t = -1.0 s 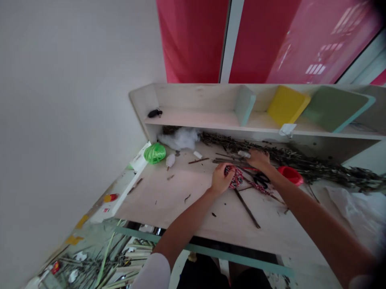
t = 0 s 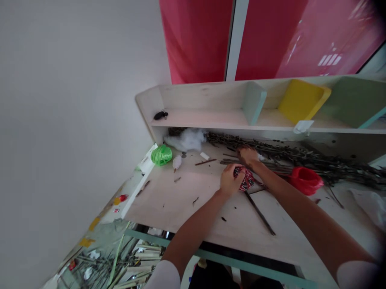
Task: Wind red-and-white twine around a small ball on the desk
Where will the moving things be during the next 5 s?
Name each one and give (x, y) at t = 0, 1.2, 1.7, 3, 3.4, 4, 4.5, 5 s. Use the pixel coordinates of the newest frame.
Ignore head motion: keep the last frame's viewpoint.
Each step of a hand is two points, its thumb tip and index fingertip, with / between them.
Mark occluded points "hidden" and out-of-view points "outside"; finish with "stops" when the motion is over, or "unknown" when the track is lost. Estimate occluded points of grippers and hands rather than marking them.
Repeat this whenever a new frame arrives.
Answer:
left hand: (243, 170)/(243, 168) (237, 162)/(235, 160) (244, 167)/(233, 156) (233, 164)/(234, 169) (233, 163)/(233, 169) (223, 159)/(224, 164) (210, 155)/(210, 161) (199, 155)/(199, 158)
right hand: (239, 153)/(238, 153) (267, 156)/(263, 155) (256, 166)/(250, 165) (260, 165)/(258, 164) (257, 167)/(253, 166) (266, 164)/(264, 164) (285, 161)/(282, 160) (303, 165)/(299, 161)

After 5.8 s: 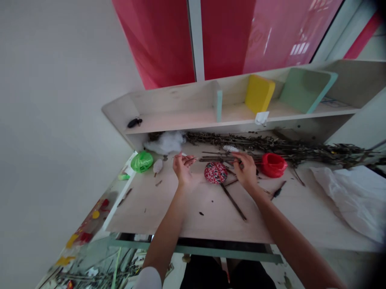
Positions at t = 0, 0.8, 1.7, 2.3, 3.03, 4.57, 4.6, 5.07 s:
red-and-white twine ball: (215, 173) (215, 173) (216, 174) (215, 173) (210, 167) hidden hidden (210, 186)
left hand: (181, 154)/(182, 157) (191, 159)/(191, 164) (203, 172)/(203, 176) (212, 164)/(215, 166) (204, 157)/(211, 159) unknown
right hand: (236, 161)/(231, 156) (230, 159)/(233, 169) (224, 164)/(229, 173) (222, 167)/(225, 174) (225, 167)/(226, 174) (228, 161)/(229, 167) (228, 160)/(229, 167) (226, 162)/(228, 169)

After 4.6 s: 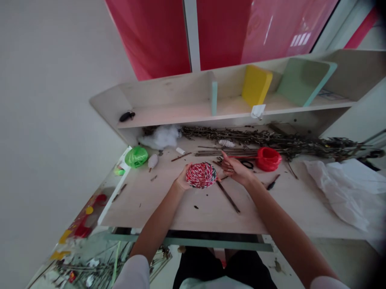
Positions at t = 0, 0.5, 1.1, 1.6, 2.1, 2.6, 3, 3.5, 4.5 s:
red-and-white twine ball: hidden (205, 181) (205, 178) (205, 180) (206, 175) (206, 171) (208, 167) (203, 163) (204, 164)
right hand: (223, 155)/(224, 161) (220, 156)/(223, 163) (229, 151)/(232, 161) (225, 155)/(221, 158) (223, 155)/(217, 159) (226, 152)/(218, 155) (224, 155)/(218, 159) (213, 168)/(208, 173) (210, 173)/(209, 179)

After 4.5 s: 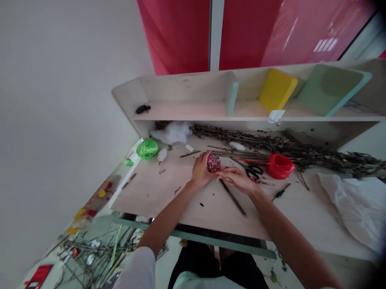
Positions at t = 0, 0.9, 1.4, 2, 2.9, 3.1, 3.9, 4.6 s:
left hand: (219, 174)/(211, 152) (220, 175)/(219, 155) (220, 170)/(210, 152) (219, 166)/(210, 154) (216, 161)/(210, 153) (213, 159)/(210, 153) (206, 151)/(206, 152) (204, 151)/(206, 152)
right hand: (220, 173)/(217, 178) (215, 185)/(216, 190) (218, 173)/(217, 179) (223, 164)/(220, 168) (221, 168)/(217, 175) (220, 169)/(217, 177) (218, 172)/(214, 176) (219, 171)/(215, 173)

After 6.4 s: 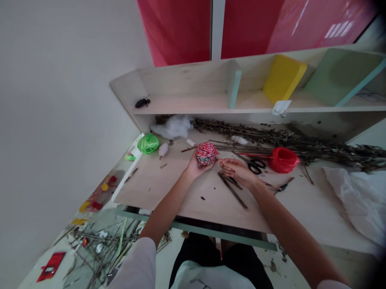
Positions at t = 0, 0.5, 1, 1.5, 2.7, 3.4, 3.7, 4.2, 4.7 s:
right hand: (222, 163)/(221, 166) (222, 162)/(221, 164) (223, 162)/(222, 164) (224, 161)/(224, 163) (226, 160)/(225, 162) (225, 161)/(223, 161) (226, 160)/(224, 160) (227, 159)/(227, 161) (228, 158)/(228, 161)

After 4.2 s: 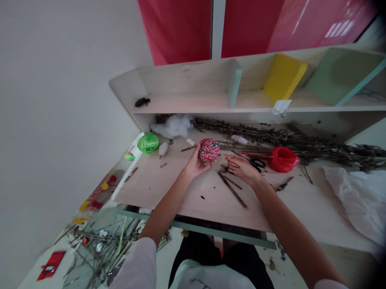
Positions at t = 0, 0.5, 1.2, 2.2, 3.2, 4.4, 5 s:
red-and-white twine ball: (209, 150) (210, 151) (211, 152) (216, 154) stops
left hand: (199, 144)/(216, 149) (200, 144)/(218, 150) (201, 144)/(217, 149) (205, 146)/(221, 154) (215, 151)/(218, 152) (211, 150)/(216, 147) (209, 149)/(215, 146)
right hand: (227, 158)/(227, 161) (228, 157)/(228, 160) (227, 158)/(226, 161) (229, 157)/(230, 161) (230, 156)/(231, 161) (235, 153)/(233, 153) (235, 152)/(236, 157)

